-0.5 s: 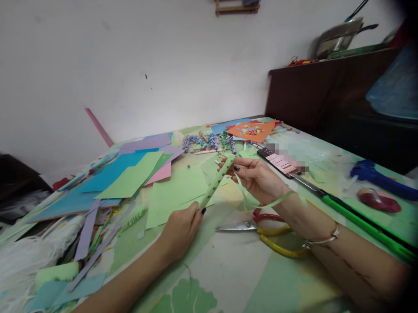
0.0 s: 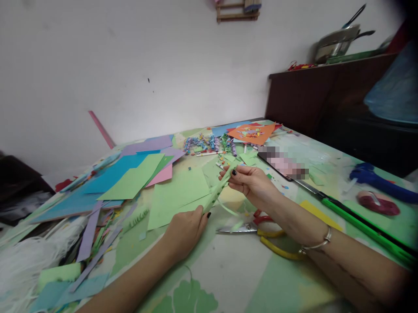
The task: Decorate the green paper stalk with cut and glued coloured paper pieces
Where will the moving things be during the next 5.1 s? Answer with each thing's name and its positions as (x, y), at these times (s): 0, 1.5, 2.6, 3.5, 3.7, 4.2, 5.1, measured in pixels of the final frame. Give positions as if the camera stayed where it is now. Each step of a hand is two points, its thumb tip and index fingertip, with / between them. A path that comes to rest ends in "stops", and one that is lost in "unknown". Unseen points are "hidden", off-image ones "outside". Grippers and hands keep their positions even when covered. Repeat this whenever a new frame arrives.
green paper stalk with dark dots and a thin trailing strip: (219, 188) (222, 190) (218, 189) (219, 190) (220, 192) (227, 185) (230, 175)
left hand: (206, 215)/(201, 222) (212, 218)/(206, 225) (205, 215)/(199, 219) (207, 217)/(201, 228) (209, 210)/(208, 216) (218, 182)/(222, 180) (222, 194)/(212, 186)
right hand: (229, 171)/(225, 169) (234, 169)/(238, 168) (232, 170)/(230, 164) (232, 171)/(231, 167) (233, 168)/(232, 166) (238, 162)/(239, 162) (240, 161)/(243, 159)

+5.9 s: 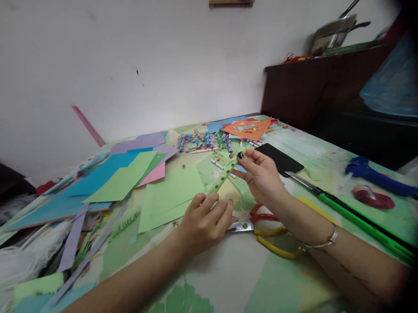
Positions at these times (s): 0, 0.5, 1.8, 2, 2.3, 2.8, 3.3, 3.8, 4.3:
green paper stalk with dark dots and a thin trailing strip: (225, 174) (225, 172) (229, 173) (229, 172) (229, 170) (233, 169) (232, 168) (232, 167) (234, 173)
left hand: (232, 215)/(234, 205) (226, 205)/(230, 203) (217, 196)/(218, 198) (214, 196)/(216, 196) (205, 191)/(213, 193) (216, 199)/(216, 196) (218, 201)/(218, 199) (217, 202)/(218, 200) (216, 207)/(217, 206)
right hand: (239, 155)/(244, 154) (240, 155)/(245, 156) (250, 146)/(254, 147) (250, 145)/(254, 147) (250, 146)/(256, 147) (251, 144)/(255, 145) (252, 142)/(251, 145) (248, 148)/(251, 144) (254, 150)/(252, 147)

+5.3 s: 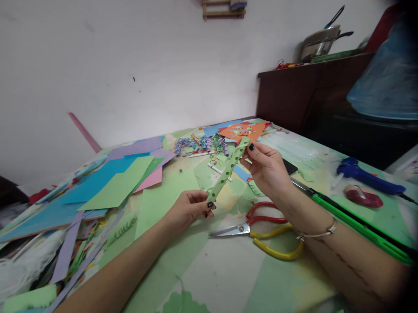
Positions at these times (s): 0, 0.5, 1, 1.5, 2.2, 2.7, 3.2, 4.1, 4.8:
green paper stalk with dark dots and a thin trailing strip: (228, 170) (227, 169) (226, 170) (227, 172) (226, 174) (225, 170) (222, 170) (221, 175) (210, 220)
left hand: (215, 205)/(212, 204) (214, 205)/(210, 202) (214, 206)/(212, 203) (217, 207)/(215, 205) (218, 209)/(219, 205) (216, 204)/(214, 194) (218, 205)/(214, 194) (219, 206)/(215, 201) (203, 186)/(206, 184)
right hand: (248, 146)/(249, 146) (242, 154)/(246, 143) (241, 154)/(244, 144) (241, 154)/(245, 146) (240, 154)/(242, 146) (239, 154)/(241, 148) (233, 160)/(233, 154) (225, 170)/(226, 160) (204, 198)/(205, 188)

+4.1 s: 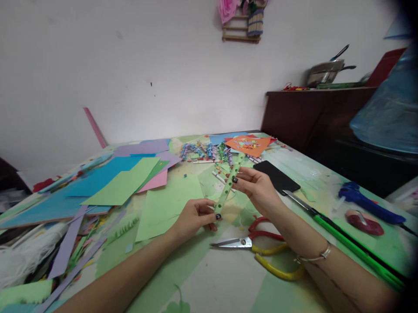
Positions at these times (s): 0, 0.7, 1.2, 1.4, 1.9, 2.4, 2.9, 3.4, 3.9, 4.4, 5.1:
green paper stalk with dark dots and a thin trailing strip: (229, 185) (215, 229) (226, 206) (229, 205) (230, 204) (231, 205) (232, 205) (215, 222) (212, 230) (212, 229) (210, 236)
left hand: (225, 217)/(220, 211) (211, 195)/(213, 193) (196, 186)/(198, 186) (204, 206)/(199, 206) (192, 189)/(190, 191) (192, 192)/(189, 194) (181, 191)/(179, 186) (206, 189)/(207, 184) (210, 198)/(207, 182) (208, 194)/(203, 192) (207, 193)/(199, 186)
right hand: (234, 181)/(235, 172) (212, 207)/(213, 197) (227, 186)/(231, 179) (231, 182)/(238, 176) (232, 182)/(237, 176) (232, 182)/(237, 176) (234, 180)/(238, 175) (213, 205)/(213, 195) (208, 212)/(210, 203) (208, 214)/(205, 201) (206, 220)/(202, 206)

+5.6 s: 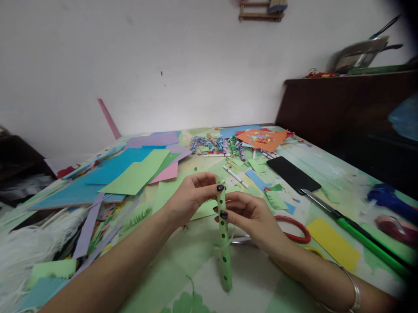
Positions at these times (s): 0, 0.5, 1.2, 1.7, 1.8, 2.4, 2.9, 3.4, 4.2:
green paper stalk with dark dots and a thin trailing strip: (224, 234) (224, 229) (226, 221) (226, 217) (225, 216) (226, 222) (213, 210) (205, 167) (208, 158)
left hand: (224, 188)/(222, 182) (223, 186)/(222, 181) (222, 183)/(218, 175) (225, 184)/(223, 171) (226, 185)/(224, 171) (232, 188)/(228, 169) (231, 181)/(226, 163) (227, 136)/(220, 123) (221, 135)/(213, 126)
right hand: (221, 216)/(218, 203) (227, 202)/(226, 195) (243, 199)/(244, 190) (227, 221)/(224, 216) (224, 227)/(218, 222) (243, 192)/(233, 178) (237, 178)/(230, 171) (228, 130)/(220, 126) (222, 134)/(214, 128)

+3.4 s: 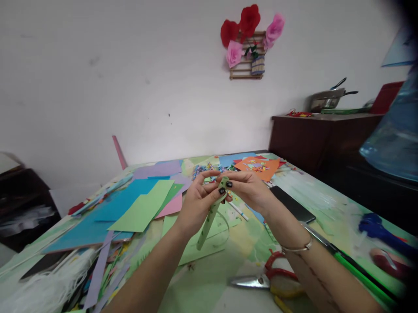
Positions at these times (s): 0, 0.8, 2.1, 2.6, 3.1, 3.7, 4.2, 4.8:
green paper stalk with dark dots and a thin trailing strip: (210, 215) (212, 204) (211, 204) (218, 182) (219, 204) (221, 201) stops
left hand: (226, 189)/(220, 175) (222, 184)/(214, 173) (220, 184)/(215, 182) (220, 184)/(215, 183) (224, 189)/(215, 180) (226, 193)/(226, 188) (230, 199)/(229, 192) (230, 198)/(228, 192)
right hand: (227, 185)/(220, 181) (222, 185)/(215, 178) (221, 180)/(219, 179) (221, 180)/(217, 184) (232, 172)/(229, 172) (232, 172)/(229, 170) stops

